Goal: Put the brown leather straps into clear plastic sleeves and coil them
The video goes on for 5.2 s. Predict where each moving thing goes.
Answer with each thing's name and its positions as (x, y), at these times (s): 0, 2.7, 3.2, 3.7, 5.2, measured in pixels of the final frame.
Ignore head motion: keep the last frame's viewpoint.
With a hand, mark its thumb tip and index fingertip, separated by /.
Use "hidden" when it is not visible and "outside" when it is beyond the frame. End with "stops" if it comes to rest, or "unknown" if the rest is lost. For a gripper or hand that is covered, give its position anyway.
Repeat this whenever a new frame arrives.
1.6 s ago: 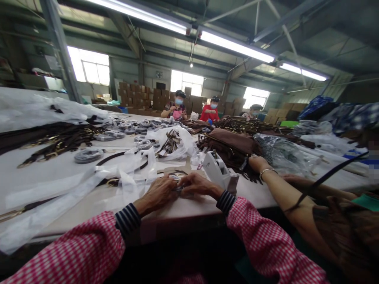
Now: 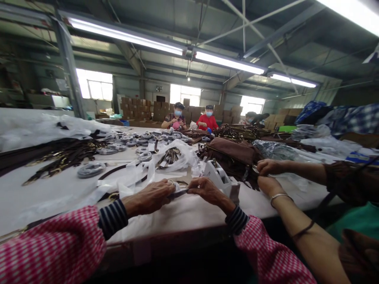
coiled strap in plastic sleeve: (179, 189) (168, 194) (171, 198) (171, 198) (151, 187)
left hand: (165, 198)/(170, 197) (174, 205)/(172, 207) (170, 206)/(170, 206) unknown
right hand: (187, 193)/(188, 194) (174, 204)/(173, 207) (178, 205)/(173, 202) (176, 207)/(174, 208) (189, 185)/(188, 182)

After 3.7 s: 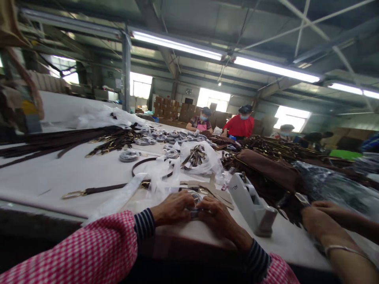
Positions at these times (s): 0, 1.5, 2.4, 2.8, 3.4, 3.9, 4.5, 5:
coiled strap in plastic sleeve: (194, 202) (178, 186) (183, 190) (182, 190) (192, 191) (198, 191) (198, 205) (195, 201)
tan cardboard strip: hidden (213, 184) (210, 189) (198, 207) (197, 207) (201, 207) (201, 210) hidden
right hand: (198, 213)/(196, 213) (212, 194)/(211, 190) (216, 198)/(215, 196) (194, 205)/(196, 210) (194, 205)/(194, 209) (210, 214)/(201, 211) (202, 209)/(199, 214) (200, 210)/(196, 210)

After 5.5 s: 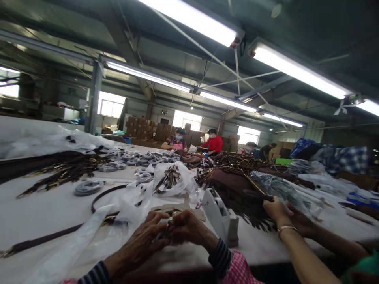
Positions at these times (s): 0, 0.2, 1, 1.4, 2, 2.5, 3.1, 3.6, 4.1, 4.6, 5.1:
coiled strap in plastic sleeve: (168, 227) (166, 228) (135, 251) (126, 246) (150, 231) (170, 209) (164, 210) (162, 207) (162, 205) (158, 205) (157, 203)
piece of clear tape: hidden hidden hidden hidden hidden hidden hidden (237, 213) (240, 228) (164, 207) (159, 203)
left hand: (169, 240)/(174, 236) (166, 241)/(170, 239) (132, 257)/(127, 265) (133, 246)/(127, 256) unknown

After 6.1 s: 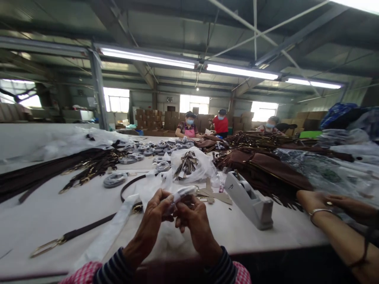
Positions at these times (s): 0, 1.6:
coiled strap in plastic sleeve: (182, 196) (169, 241)
left hand: (175, 194)/(172, 202) (165, 266)/(164, 246)
right hand: (177, 202)/(178, 204) (177, 242)/(184, 236)

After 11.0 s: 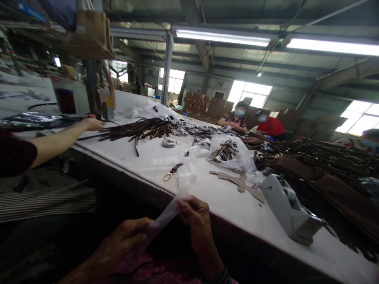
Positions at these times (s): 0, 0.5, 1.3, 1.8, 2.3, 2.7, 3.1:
clear plastic sleeve: (164, 219) (164, 206) (152, 193) (153, 204) (146, 200) (150, 207) (150, 210)
brown leather strap with metal clasps: (187, 154) (187, 154) (182, 159) (175, 179) (179, 170) (178, 164) (177, 165)
left hand: (151, 236)/(160, 230) (168, 216)/(166, 205) (157, 188)/(159, 191) (164, 195)/(163, 199) (150, 202)/(147, 207) (152, 212)/(148, 218) (151, 215)/(149, 220)
right hand: (178, 201)/(177, 209) (160, 205)/(165, 210) (172, 168)/(170, 170) (171, 204)/(168, 207) (175, 172)/(175, 177) (171, 164)/(171, 171) (170, 165)/(170, 172)

